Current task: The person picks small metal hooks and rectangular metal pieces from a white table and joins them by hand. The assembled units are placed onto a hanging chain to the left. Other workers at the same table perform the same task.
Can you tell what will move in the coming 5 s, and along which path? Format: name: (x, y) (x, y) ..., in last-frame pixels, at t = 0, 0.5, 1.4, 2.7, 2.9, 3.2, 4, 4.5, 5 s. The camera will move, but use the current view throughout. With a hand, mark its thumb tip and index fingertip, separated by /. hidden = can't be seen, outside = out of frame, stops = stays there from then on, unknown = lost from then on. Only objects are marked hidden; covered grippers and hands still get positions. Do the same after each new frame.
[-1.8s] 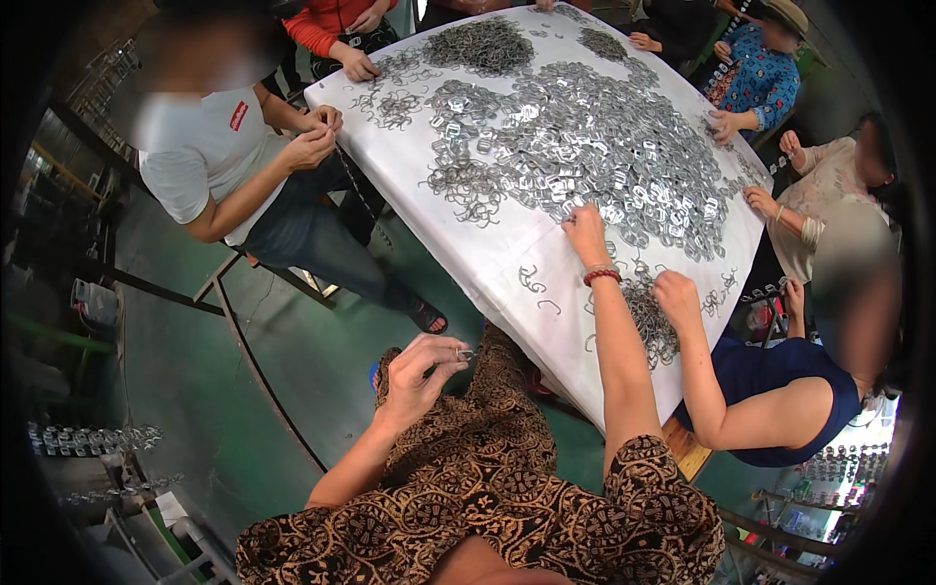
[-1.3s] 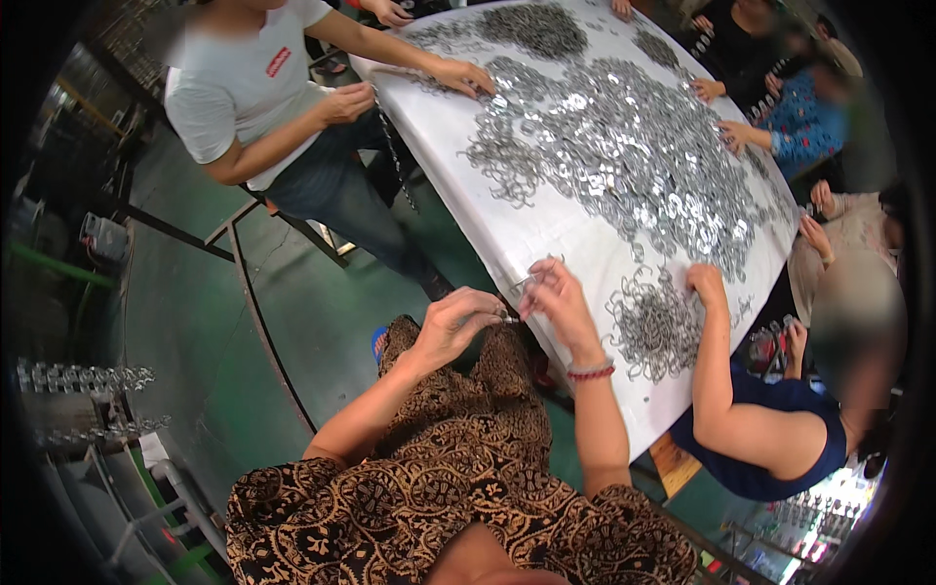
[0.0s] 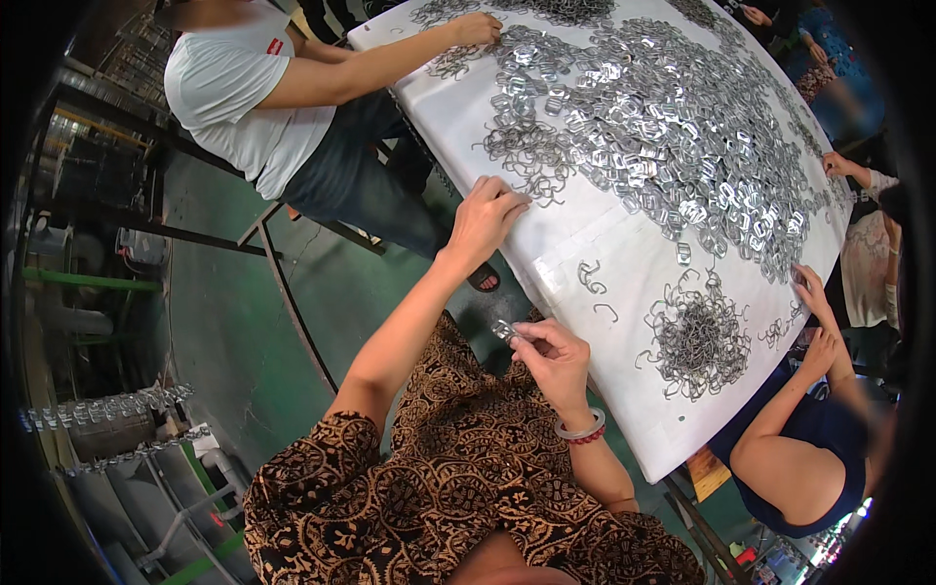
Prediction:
chain of metal buckles and hooks: (507, 333) (512, 342) (531, 353) (500, 344) (511, 333) (512, 342) (519, 347) (532, 352) (511, 333)
small wire hook: (526, 202) (522, 191) (538, 351) hidden hidden hidden hidden hidden hidden
small wire hook: hidden hidden hidden hidden hidden (547, 204) (521, 338) (534, 346) hidden
left hand: (519, 212)/(520, 201) (517, 195)/(518, 191) (530, 357)/(525, 348) (498, 345)/(491, 334) (492, 279)/(488, 270) (548, 209)/(538, 201) (508, 346)/(505, 331) (524, 360)/(526, 347) (501, 341)/(499, 335)
right hand: (516, 339)/(514, 328) (518, 351)/(521, 337) (640, 305)/(634, 295) (517, 345)/(516, 329) (524, 344)/(522, 331) (520, 352)/(520, 340) (538, 347)/(537, 333) (536, 361)/(535, 355) (654, 208)/(650, 195)

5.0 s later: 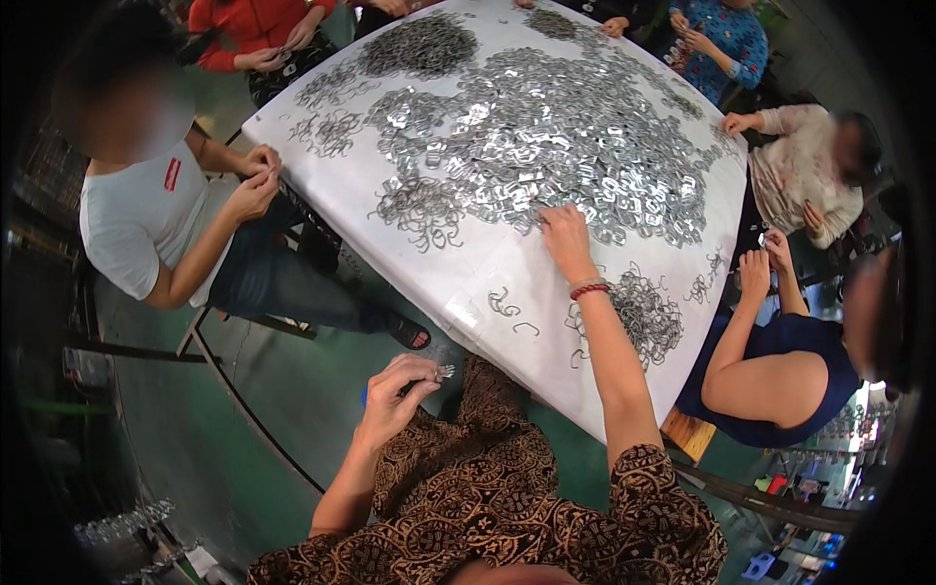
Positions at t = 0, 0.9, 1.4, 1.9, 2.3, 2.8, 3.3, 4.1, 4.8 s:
chain of metal buckles and hooks: (443, 373) (436, 392) (428, 367) (440, 365) (445, 380) (460, 378) (456, 368) (441, 394) (430, 385)
rectangular metal buckle: (538, 218) (428, 368) (426, 361) (430, 373) (442, 385) hidden hidden hidden hidden
rectangular metal buckle: hidden hidden hidden hidden hidden hidden hidden (538, 250) (426, 377)
small wire hook: hidden hidden hidden (417, 246) (409, 237) (455, 365) (455, 359) hidden hidden
left hand: (437, 383)/(433, 378) (432, 390)/(430, 382) (428, 381)/(424, 371) (409, 251)/(408, 244) (407, 241)/(405, 236) (452, 383)/(451, 378) (452, 375)/(452, 366) (417, 386)/(416, 388) (434, 398)/(428, 387)
right hand: (547, 224)/(540, 213) (444, 373)/(439, 360) (439, 371)/(434, 360) (446, 379)/(440, 369) (458, 386)/(451, 379) (468, 379)/(462, 368) (460, 375)/(454, 357) (533, 258)/(536, 242) (443, 382)/(445, 371)

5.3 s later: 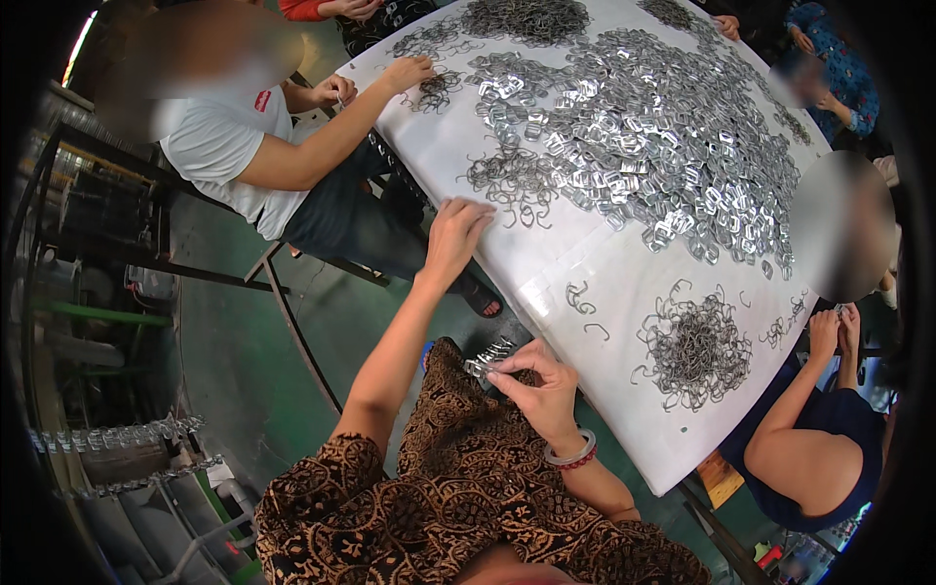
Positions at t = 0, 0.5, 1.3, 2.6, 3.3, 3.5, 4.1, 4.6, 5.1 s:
chain of metal buckles and hooks: (490, 358) (500, 383) (509, 364) (482, 378) (497, 350) (493, 357) (492, 358) (508, 363) (504, 367)
rectangular metal buckle: hidden hidden hidden (520, 324) (499, 349) (492, 354) (491, 354) hidden hidden
small wire hook: hidden (490, 210) (509, 346) hidden hidden hidden hidden hidden hidden
small wire hook: hidden hidden hidden hidden hidden hidden (503, 253) (507, 343) hidden
left hand: (487, 220)/(489, 210) (488, 215)/(487, 211) (503, 352)/(496, 342) (483, 363)/(482, 356) (472, 279)/(470, 267) (498, 203)/(502, 198) (490, 261)/(492, 255) (502, 368)/(496, 360) (492, 361)/(488, 360)
right hand: (492, 376)/(496, 366) (498, 384)/(502, 374) (517, 359)/(518, 348) (529, 334)/(532, 313) (512, 359)/(510, 344) (506, 362)/(501, 350) (507, 360)/(502, 346) (514, 368)/(512, 353) (651, 254)/(645, 255)

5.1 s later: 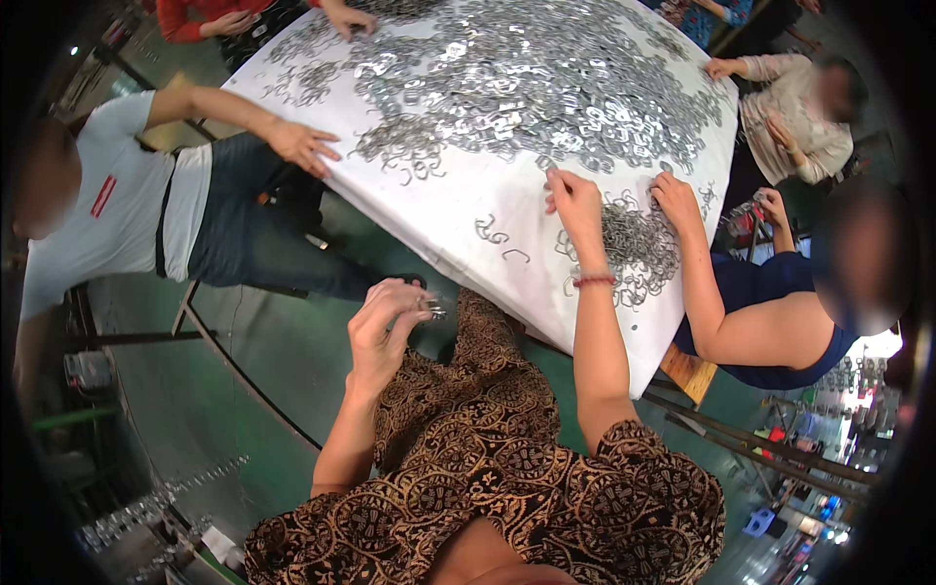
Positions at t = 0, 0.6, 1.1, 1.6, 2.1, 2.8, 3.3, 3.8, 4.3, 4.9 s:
chain of metal buckles and hooks: (436, 309) (427, 309) (420, 333) (418, 309) (424, 325) (459, 302) (426, 362) (417, 344) (408, 326) (424, 327)
rectangular metal buckle: (548, 167) (466, 223) (416, 307) (425, 308) (435, 301) hidden hidden hidden hidden hidden
small wire hook: hidden hidden hidden hidden (397, 175) (447, 295) hidden hidden hidden hidden
left hand: (423, 308)/(418, 306) (421, 315)/(420, 311) (428, 326)/(421, 320) (408, 197)/(402, 195) (401, 194)/(399, 186) (454, 309)/(441, 301) (451, 320)/(449, 303) (408, 328)/(406, 326) (400, 326)/(394, 323) (398, 329)/(400, 326)
right hand: (547, 176)/(543, 181) (479, 231)/(476, 215) (436, 312)/(427, 298) (441, 314)/(436, 306) (450, 304)/(446, 294) (465, 284)/(464, 273) (559, 145)/(539, 131) (529, 126)/(550, 96) (516, 186)/(514, 161) (520, 185)/(511, 168)

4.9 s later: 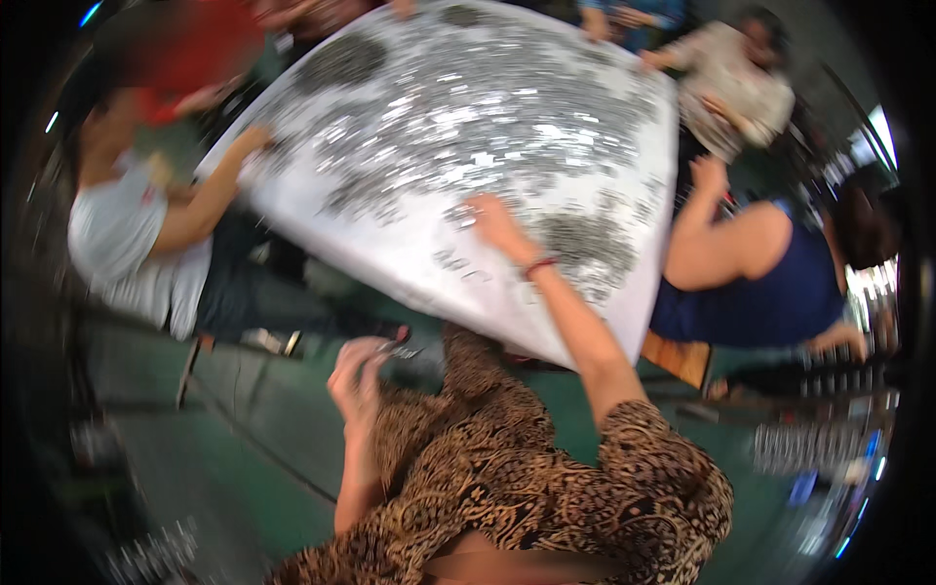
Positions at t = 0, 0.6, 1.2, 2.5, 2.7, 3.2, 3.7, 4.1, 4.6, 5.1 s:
chain of metal buckles and hooks: (401, 350) (405, 346) (356, 338) (394, 352) (392, 349) (385, 334) (414, 335) (403, 325) (376, 338) (393, 371)
rectangular metal buckle: hidden (451, 208) (364, 328) (389, 352) (389, 346) hidden hidden hidden hidden hidden
small wire hook: hidden hidden hidden hidden (339, 204) (383, 327) hidden hidden hidden hidden
left hand: (378, 355)/(378, 350) (352, 340)/(352, 332) (357, 339)/(363, 328) (349, 219)/(348, 214) (340, 216)/(341, 212) (374, 336)/(371, 331) (370, 322)/(370, 319) (347, 321)/(350, 321) (320, 327)/(322, 319) (327, 350)/(330, 346)
right hand: (472, 216)/(462, 203) (452, 218)/(449, 207) (372, 332)/(364, 318) (405, 354)/(399, 346) (403, 346)/(397, 339) (394, 334)/(389, 326) (413, 286)/(409, 279) (463, 218)/(462, 217) (436, 209)/(438, 206) (447, 203)/(443, 199)

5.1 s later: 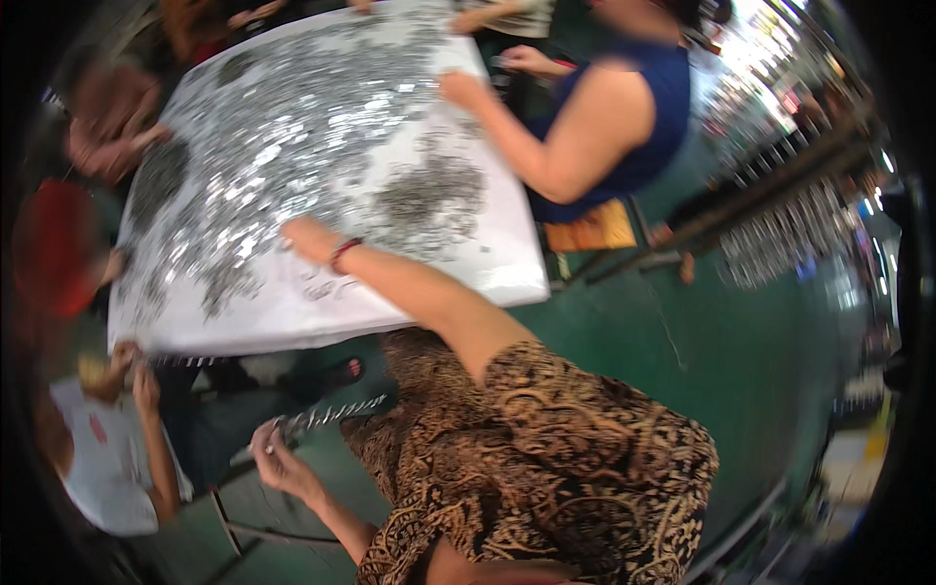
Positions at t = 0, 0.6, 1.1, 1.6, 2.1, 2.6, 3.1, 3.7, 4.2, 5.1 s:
chain of metal buckles and hooks: (333, 414) (294, 408) (320, 414) (314, 403) (280, 417) (264, 426) (296, 410) (320, 416) (284, 416) (275, 374)
rectangular metal buckle: hidden (315, 227) (284, 324) (727, 133) (253, 396) (249, 425) (299, 422) (312, 423) (276, 404) hidden
small wire hook: hidden hidden hidden hidden hidden hidden hidden hidden (232, 298) (259, 359)
left hand: (274, 432)/(273, 427) (287, 422)/(283, 424) (300, 422)/(297, 418) (257, 422)/(254, 413) (266, 424)/(263, 416) (272, 426)/(267, 415) (257, 386)/(254, 384) (265, 294)/(261, 297) (232, 304)/(230, 299) (256, 365)/(250, 367)
right hand: (296, 241)/(291, 239) (304, 224)/(300, 206) (290, 323)/(274, 315) (711, 135)/(721, 127) (262, 393)/(257, 387) (262, 422)/(254, 416) (308, 415)/(300, 414) (322, 415)/(315, 415) (285, 389)/(273, 388) (275, 322)/(263, 319)

